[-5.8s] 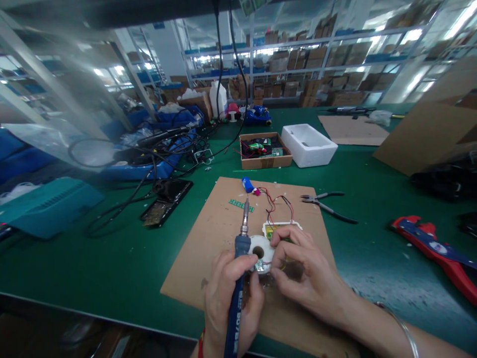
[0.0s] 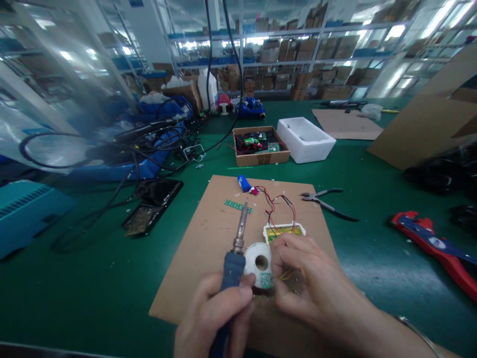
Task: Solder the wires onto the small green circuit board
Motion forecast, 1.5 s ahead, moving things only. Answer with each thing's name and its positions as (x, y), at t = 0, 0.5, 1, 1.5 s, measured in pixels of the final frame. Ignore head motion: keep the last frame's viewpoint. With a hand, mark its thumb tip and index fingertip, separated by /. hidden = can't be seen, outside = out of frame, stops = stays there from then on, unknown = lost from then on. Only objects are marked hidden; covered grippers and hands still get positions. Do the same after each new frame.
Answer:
blue-handled soldering iron: (233, 273) (246, 268) stops
left hand: (239, 302)/(248, 295) (260, 287)/(266, 282) stops
right hand: (284, 274)/(278, 281) (289, 282)/(280, 288) stops

